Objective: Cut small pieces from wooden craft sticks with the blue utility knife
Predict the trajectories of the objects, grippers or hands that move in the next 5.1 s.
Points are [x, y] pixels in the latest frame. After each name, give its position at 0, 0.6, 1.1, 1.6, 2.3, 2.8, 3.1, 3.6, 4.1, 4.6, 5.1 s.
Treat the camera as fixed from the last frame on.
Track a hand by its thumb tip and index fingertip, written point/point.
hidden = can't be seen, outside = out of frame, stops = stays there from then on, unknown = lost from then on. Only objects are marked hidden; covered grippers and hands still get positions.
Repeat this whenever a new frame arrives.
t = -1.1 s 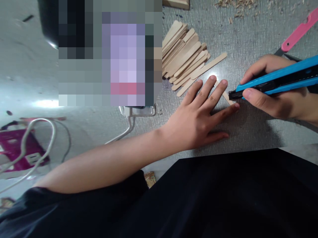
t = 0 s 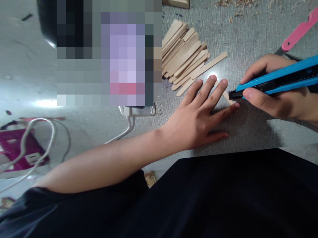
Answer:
right hand: [240, 96]/[245, 90] [240, 96]/[244, 90] [240, 94]/[243, 89] [238, 96]/[241, 88] [237, 102]/[241, 88] [237, 98]/[242, 88] [237, 101]/[241, 89] [237, 98]/[241, 87] [238, 97]/[241, 87] [237, 100]/[241, 89] [236, 102]/[241, 87]

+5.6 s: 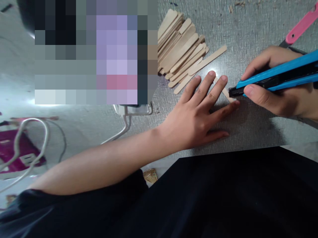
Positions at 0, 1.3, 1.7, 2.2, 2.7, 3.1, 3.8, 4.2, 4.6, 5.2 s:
blue utility knife: [278, 75] [278, 76] [278, 76] [278, 76] [278, 76] [279, 76] [286, 77] [288, 78] [286, 85] [289, 109]
right hand: [240, 90]/[242, 85] [240, 90]/[242, 84] [240, 91]/[244, 87] [240, 89]/[241, 86] [239, 92]/[243, 85] [240, 90]/[243, 85] [243, 92]/[243, 87] [246, 89]/[245, 84] [241, 94]/[236, 84] [242, 105]/[247, 104]

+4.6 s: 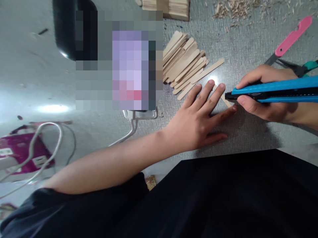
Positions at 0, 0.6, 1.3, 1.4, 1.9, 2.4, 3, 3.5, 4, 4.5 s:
blue utility knife: [276, 91] [279, 113] [283, 90] [282, 89] [284, 84] [284, 76] [285, 74] [285, 73] [285, 75] [284, 80]
right hand: [237, 99]/[233, 90] [238, 109]/[243, 109] [232, 100]/[244, 97] [231, 107]/[242, 97] [238, 112]/[250, 99] [229, 99]/[247, 95] [234, 89]/[249, 93] [237, 87]/[248, 93] [243, 84]/[251, 90] [238, 86]/[247, 91]

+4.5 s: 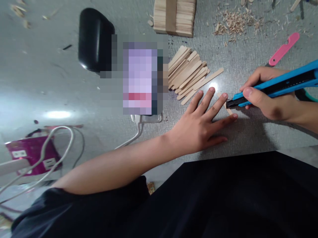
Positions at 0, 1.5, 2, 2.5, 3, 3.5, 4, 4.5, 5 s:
blue utility knife: [276, 87] [270, 92] [267, 92] [267, 93] [264, 94] [261, 94] [260, 94] [263, 93] [265, 94]
right hand: [236, 92]/[244, 96] [233, 102]/[241, 103] stops

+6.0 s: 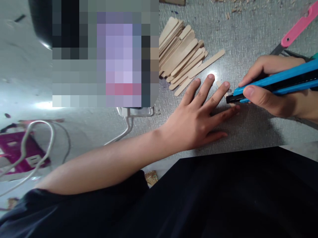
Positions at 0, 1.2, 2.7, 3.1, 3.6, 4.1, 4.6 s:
blue utility knife: [276, 83] [276, 86] [273, 86] [270, 85] [265, 86] [259, 88] [256, 89]
right hand: [238, 90]/[244, 95] [237, 95]/[241, 95] [235, 96]/[241, 95] [235, 98]/[238, 92] [234, 98]/[238, 94] [230, 93]/[245, 105] [228, 97]/[248, 110]

